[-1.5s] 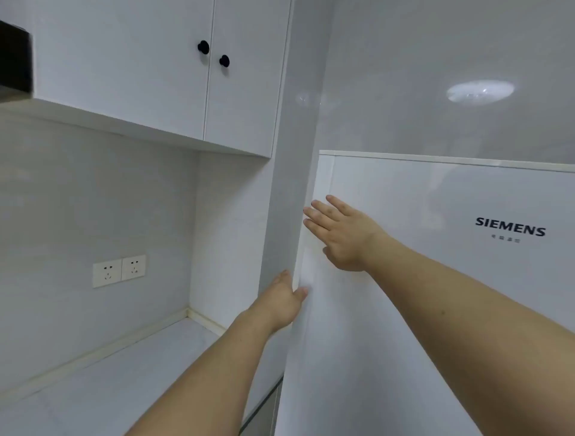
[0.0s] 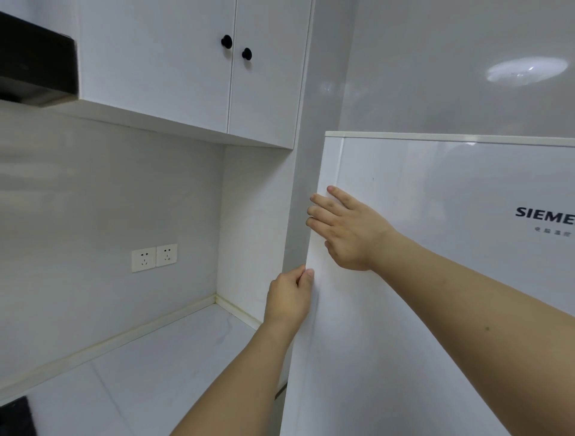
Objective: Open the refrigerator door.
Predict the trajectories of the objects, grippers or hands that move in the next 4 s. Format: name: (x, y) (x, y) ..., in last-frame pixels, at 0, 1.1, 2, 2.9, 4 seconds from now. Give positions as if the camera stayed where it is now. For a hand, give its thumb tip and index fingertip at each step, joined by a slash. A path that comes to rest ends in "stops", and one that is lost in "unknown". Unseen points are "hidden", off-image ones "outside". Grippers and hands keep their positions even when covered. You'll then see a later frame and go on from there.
white refrigerator door: (449, 301) (429, 345) (470, 413) outside outside
left hand: (307, 269)/(306, 290) outside unknown
right hand: (330, 234)/(323, 220) (315, 340)/(266, 292) unknown

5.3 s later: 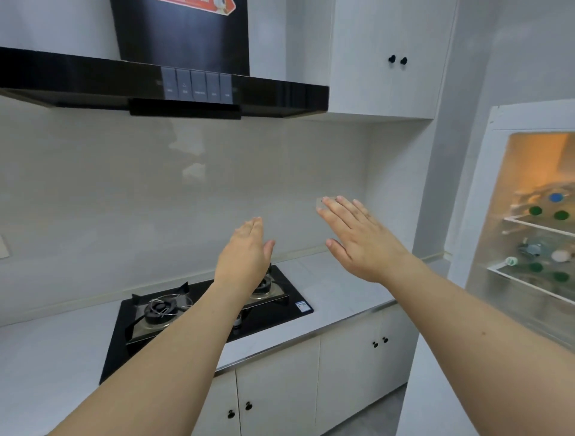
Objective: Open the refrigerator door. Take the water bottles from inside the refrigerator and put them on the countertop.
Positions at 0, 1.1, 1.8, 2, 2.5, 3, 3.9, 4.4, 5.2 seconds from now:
blue-capped water bottle with blue label: hidden (567, 193) (567, 193) (567, 193) (567, 193) (570, 189) (562, 182) (560, 190) (539, 193)
left hand: (271, 238)/(258, 214) (424, 211)/(422, 197) (495, 188)/(503, 178) (514, 190)/(524, 185) (546, 185)/(552, 187) (562, 193)/(561, 193) (573, 152)/(564, 149) outside (553, 158)/(545, 164)
right hand: (329, 236)/(322, 207) (471, 220)/(473, 203) (535, 208)/(545, 198) (560, 205)/(571, 198) outside outside outside outside outside

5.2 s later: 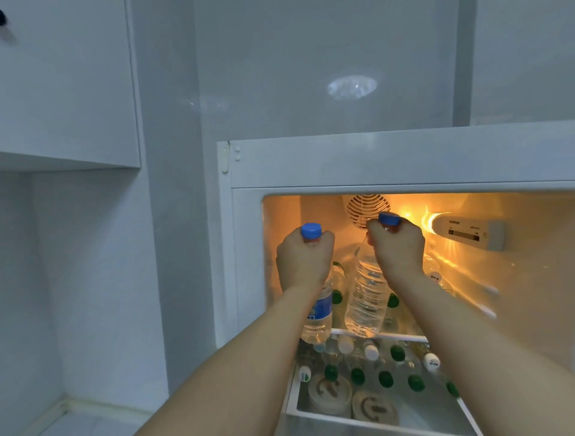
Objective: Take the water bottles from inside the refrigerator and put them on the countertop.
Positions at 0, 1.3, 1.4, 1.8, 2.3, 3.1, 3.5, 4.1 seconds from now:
blue-capped water bottle without label: (370, 283) outside outside hidden hidden hidden hidden hidden
right hand: (369, 222)/(371, 226) outside outside unknown

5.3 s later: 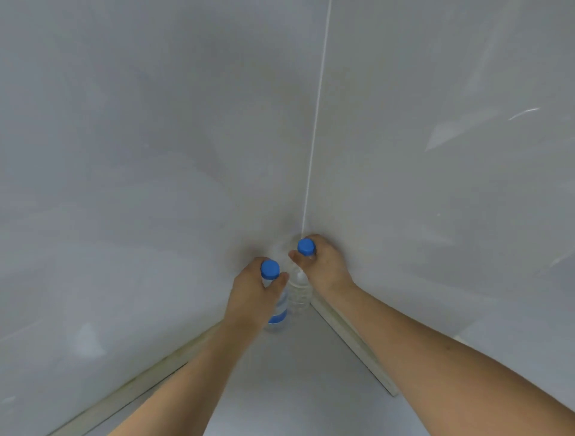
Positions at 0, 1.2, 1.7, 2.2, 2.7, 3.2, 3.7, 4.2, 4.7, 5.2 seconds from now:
left hand: (283, 272)/(276, 271) (437, 329)/(404, 250) unknown
right hand: (290, 251)/(299, 250) (559, 402)/(551, 315) unknown

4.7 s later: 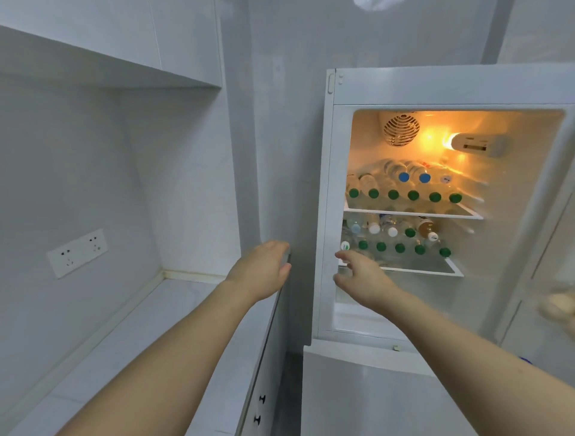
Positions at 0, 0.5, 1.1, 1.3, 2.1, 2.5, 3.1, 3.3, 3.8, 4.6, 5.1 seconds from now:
blue-capped water bottle with blue label: (398, 172) (398, 172) (398, 172) (398, 172) (393, 164) (395, 159) (394, 173) (391, 179) (337, 222) (230, 335) outside
blue-capped water bottle with blue label: (419, 173) (419, 173) (419, 173) (419, 173) (422, 163) (441, 157) (438, 169) (437, 174) (387, 217) (283, 313) (170, 400)
left hand: (287, 260)/(286, 248) (333, 230)/(339, 218) (400, 180)/(402, 174) (401, 177)/(406, 163) (408, 165)/(402, 152) (389, 129)/(387, 132) (391, 137)/(391, 143) (393, 143)/(393, 150) (341, 183)/(341, 191) (218, 294)/(219, 301) (51, 430)/outside
right hand: (335, 273)/(336, 250) (369, 241)/(370, 222) (429, 186)/(434, 179) (429, 179)/(432, 171) (421, 167)/(432, 157) (459, 132)/(464, 131) (443, 135)/(446, 135) (443, 139)/(445, 142) (390, 175)/(392, 176) (263, 274)/(267, 277) (128, 359)/(135, 359)

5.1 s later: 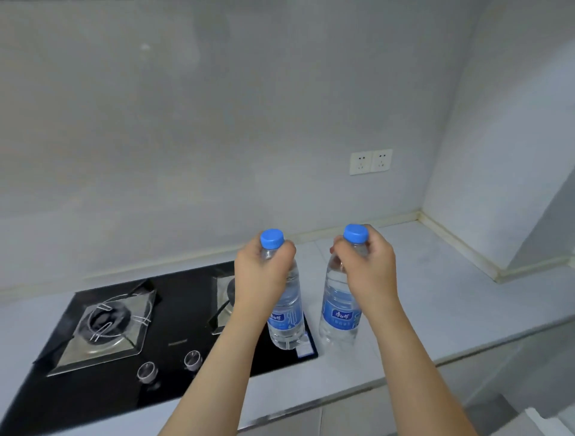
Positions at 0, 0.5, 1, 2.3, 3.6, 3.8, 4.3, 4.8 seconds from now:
blue-capped water bottle with blue label: (283, 294) (38, 329) outside outside outside outside outside outside
blue-capped water bottle with blue label: (343, 291) (128, 310) outside outside outside outside outside outside
left hand: (286, 245)/(281, 256) (28, 265)/(39, 273) outside outside outside outside outside outside
right hand: (336, 241)/(340, 245) (108, 251)/(108, 255) outside outside outside outside outside outside

